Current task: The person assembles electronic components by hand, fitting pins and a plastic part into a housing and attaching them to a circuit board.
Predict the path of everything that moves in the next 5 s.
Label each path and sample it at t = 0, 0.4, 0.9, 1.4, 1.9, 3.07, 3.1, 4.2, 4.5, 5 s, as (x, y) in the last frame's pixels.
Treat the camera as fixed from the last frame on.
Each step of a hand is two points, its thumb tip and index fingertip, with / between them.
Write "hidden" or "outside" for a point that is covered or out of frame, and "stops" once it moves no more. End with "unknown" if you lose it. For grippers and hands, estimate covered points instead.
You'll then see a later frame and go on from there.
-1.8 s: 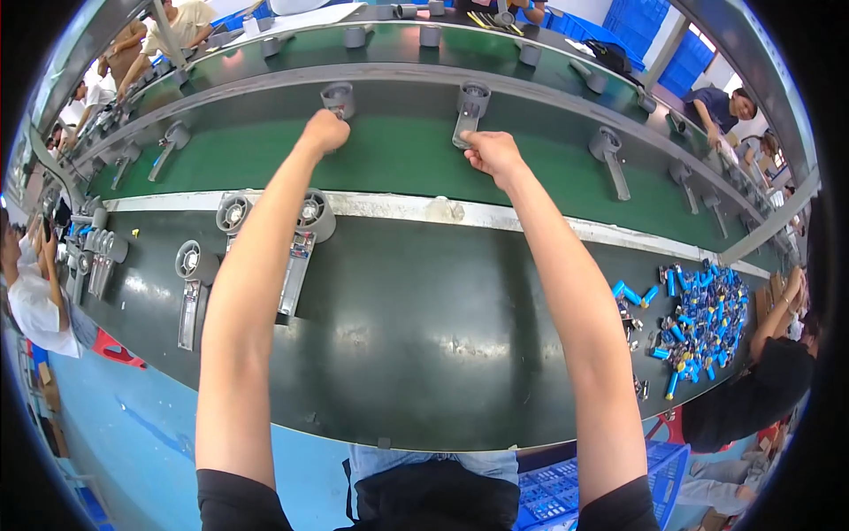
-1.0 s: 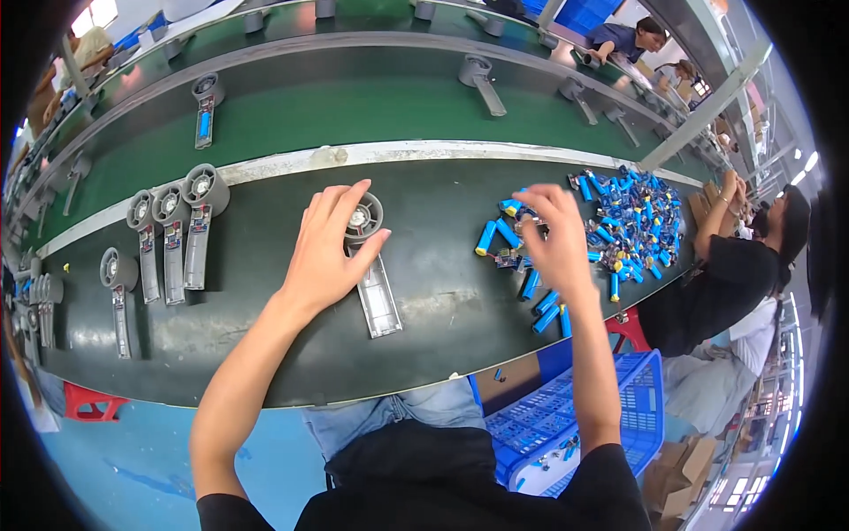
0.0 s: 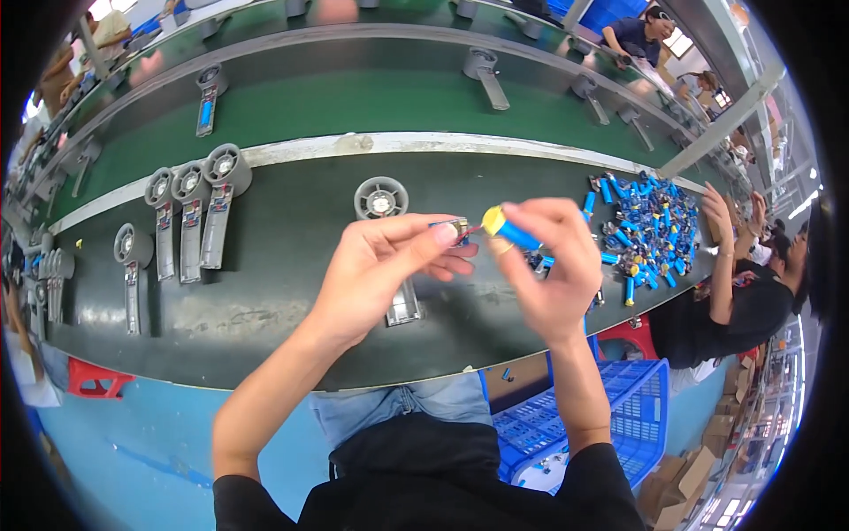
gray fan housing: (390, 239) (390, 239) (390, 239) (390, 240) (393, 240) (387, 237) (388, 235) (296, 73) stops
gray fan housing: (486, 74) (486, 74) (486, 74) (486, 74) (486, 74) hidden hidden (381, 64) (390, 106) (401, 245)
blue battery with circuit board: (504, 232) (333, 244) (299, 249) (370, 245) (370, 244) (368, 253) (368, 251) (262, 92) stops
left hand: (438, 226)/(460, 224) (346, 245)/(362, 228) (367, 258)/(372, 249) (364, 263)/(369, 229) (368, 265)/(373, 234) (371, 271)/(385, 240) (370, 268)/(383, 237) (317, 109)/(300, 89) (365, 116)/(334, 89) (409, 235)/(405, 174)
right hand: (497, 244)/(507, 211) (431, 268)/(422, 250) (390, 257)/(385, 245) (387, 248)/(385, 238) (390, 248)/(389, 239) (397, 252)/(396, 246) (397, 250)/(395, 243) (378, 83)/(404, 89) (391, 150)/(417, 156) (573, 228)/(575, 213)

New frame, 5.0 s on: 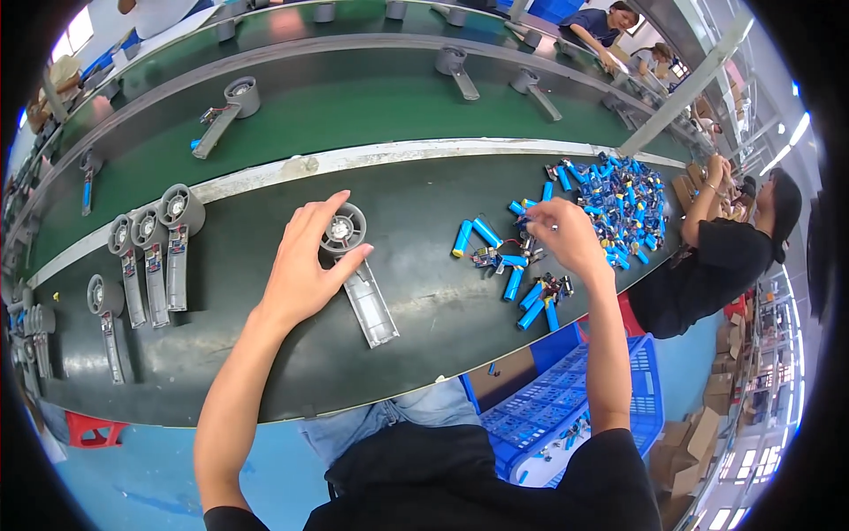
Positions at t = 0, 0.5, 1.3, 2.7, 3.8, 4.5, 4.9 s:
gray fan housing: (354, 265) (354, 271) (354, 271) (350, 269) (344, 276) (339, 279) (334, 282)
blue battery with circuit board: (527, 219) (453, 238) (311, 294) hidden (311, 291) stops
left hand: (362, 253)/(349, 194) (382, 265)/(399, 216) (316, 287)/(312, 239) (332, 275)/(337, 265) (335, 296)/(331, 263) (334, 302)/(336, 272) (335, 306)/(339, 275)
right hand: (531, 221)/(532, 206) (480, 220)/(463, 212) (390, 284)/(369, 268) (358, 273)/(352, 261) (353, 276)/(348, 266) (356, 276)/(356, 273) (356, 274)/(354, 274)

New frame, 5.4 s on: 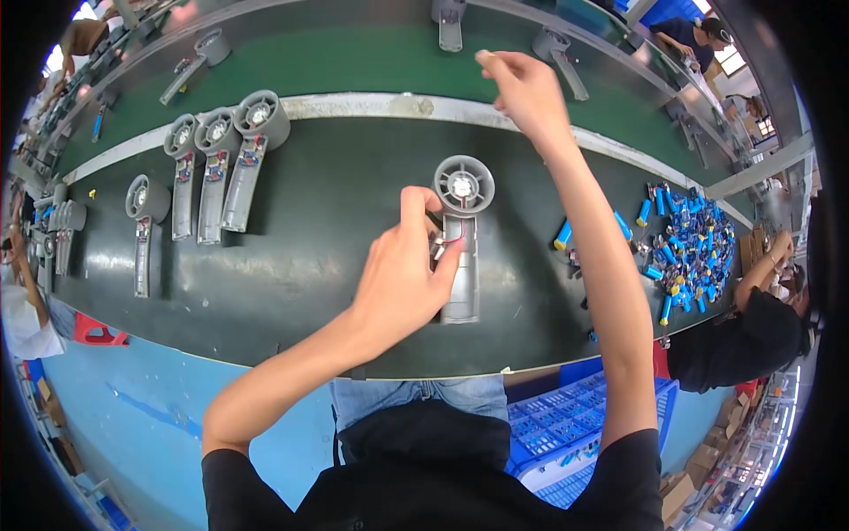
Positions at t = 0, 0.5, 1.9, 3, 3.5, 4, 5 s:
gray fan housing: (460, 230) (377, 27) (235, 54) stops
gray fan housing: (450, 20) (457, 44) (460, 208) (460, 208) (458, 214) (462, 220) (458, 226)
blue battery with circuit board: (436, 247) hidden (219, 74) stops
blue battery with circuit board: hidden hidden (565, 266) (419, 229) (414, 232) (420, 214) (430, 229)
left hand: (456, 243)/(431, 210) (370, 24)/(353, 12) (511, 247)/(541, 189) (424, 230)/(431, 217) (425, 207)/(432, 225) (417, 227)/(422, 197) (418, 241)/(432, 212)
right hand: (476, 57)/(483, 63) (465, 64)/(460, 85) (590, 255)/(593, 227) (456, 235)/(451, 219) (451, 228)/(447, 212) (447, 218)/(449, 206) (448, 222)/(452, 218)

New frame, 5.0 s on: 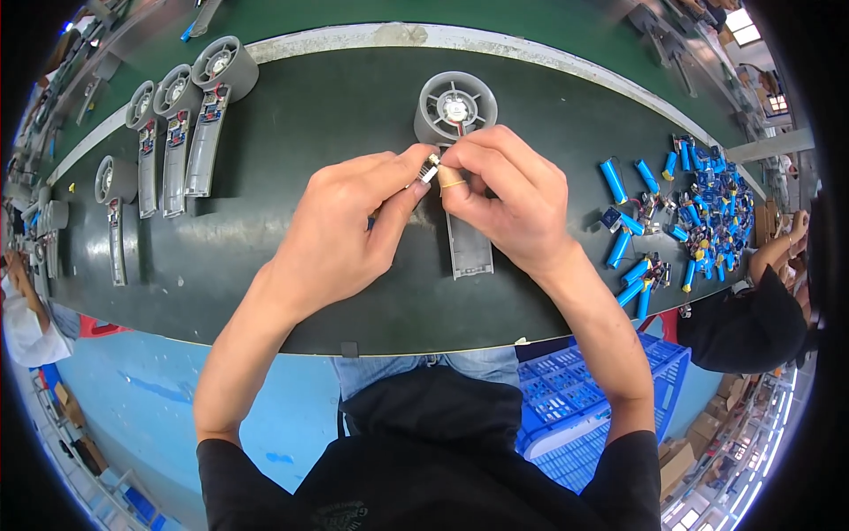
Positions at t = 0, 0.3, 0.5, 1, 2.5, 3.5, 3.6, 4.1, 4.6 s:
gray fan housing: (462, 166) (460, 169) (465, 167) (483, 62) outside stops
gray fan housing: outside outside outside outside outside (462, 147) (460, 147) (467, 150) (474, 156)
blue battery with circuit board: (426, 173) (427, 180) (428, 175) (425, 102) outside stops
blue battery with circuit board: hidden hidden hidden hidden (567, 228) (396, 146) (401, 149) (387, 210) (432, 191)
left hand: (413, 189)/(430, 152) (414, 192)/(434, 158) (417, 188)/(436, 155) (440, 52)/(452, 53) (529, 241)/(561, 184) (428, 154)/(424, 150) (432, 147)/(424, 148) (401, 151)/(406, 134) (427, 168)/(437, 129)
right hand: (449, 164)/(454, 159) (453, 165)/(456, 161) (452, 166)/(459, 158) (483, 86)/(482, 76) (598, 234)/(581, 194) (450, 159)/(456, 144) (449, 160)/(455, 143) (451, 153)/(448, 137) (458, 158)/(459, 144)

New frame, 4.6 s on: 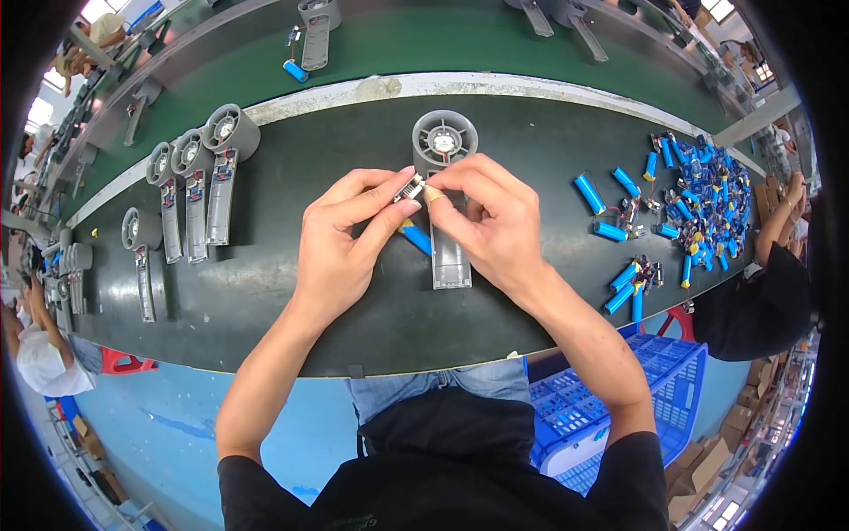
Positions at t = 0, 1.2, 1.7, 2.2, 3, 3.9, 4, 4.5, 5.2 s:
gray fan housing: (447, 192) (448, 198) (440, 200) (435, 202) (441, 209) (269, 14) stops
gray fan housing: (532, 13) (532, 13) (532, 13) (532, 13) (532, 13) (532, 13) (532, 13) (385, 0) (432, 201)
gray fan housing: (580, 27) (580, 27) (580, 27) (580, 27) (580, 27) (580, 27) (580, 27) (498, 21) (521, 140)
blue battery with circuit board: (414, 228) (411, 235) (403, 238) (404, 242) (418, 255) (305, 6) (298, 8) (246, 27) (246, 27)
left hand: (408, 209)/(413, 173) (414, 211)/(417, 179) (413, 213)/(425, 181) (410, 216)/(424, 184) (406, 211)/(423, 181) (312, 13)/outside outside (403, 71)/(381, 15) (455, 277)/(410, 205)
right hand: (435, 196)/(434, 184) (441, 197)/(443, 187) (442, 200)/(443, 189) (439, 197)/(438, 186) (456, 211)/(466, 188) (366, 15)/(379, 20) outside (502, 78)/(528, 62) (610, 205)/(615, 185)

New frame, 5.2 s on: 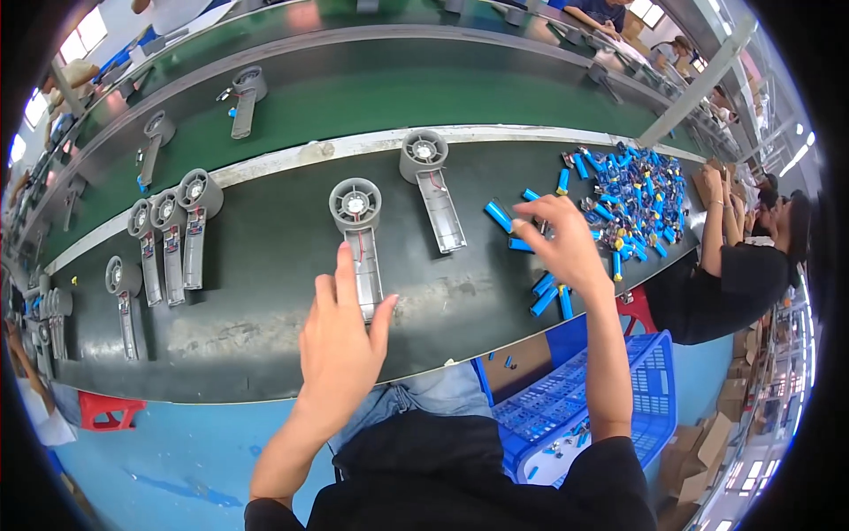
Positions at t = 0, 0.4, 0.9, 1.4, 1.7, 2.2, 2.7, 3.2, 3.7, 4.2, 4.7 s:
blue battery with circuit board: (533, 198) (533, 198) (533, 198) (536, 205) (553, 216) (376, 296) (318, 248) (316, 252) (339, 262) stops
tangled blue batteries with circuit boards: (511, 228) (520, 232) (563, 220) (518, 244) stops
left hand: (389, 303)/(344, 247) (361, 301)/(332, 258) (358, 295)/(339, 255) (372, 296)/(357, 263) (369, 286)/(363, 257) (377, 284)/(375, 237) (319, 251)/(327, 232) (330, 248)/(338, 248) (334, 266)/(339, 233) stops
right hand: (523, 223)/(526, 205) (532, 249)/(536, 236) (576, 203)/(564, 206) (553, 219)/(556, 205) (571, 195)/(563, 185) (423, 222)/(396, 215) (356, 264)/(359, 248) (353, 253)/(352, 240) (358, 250)/(358, 240) stops

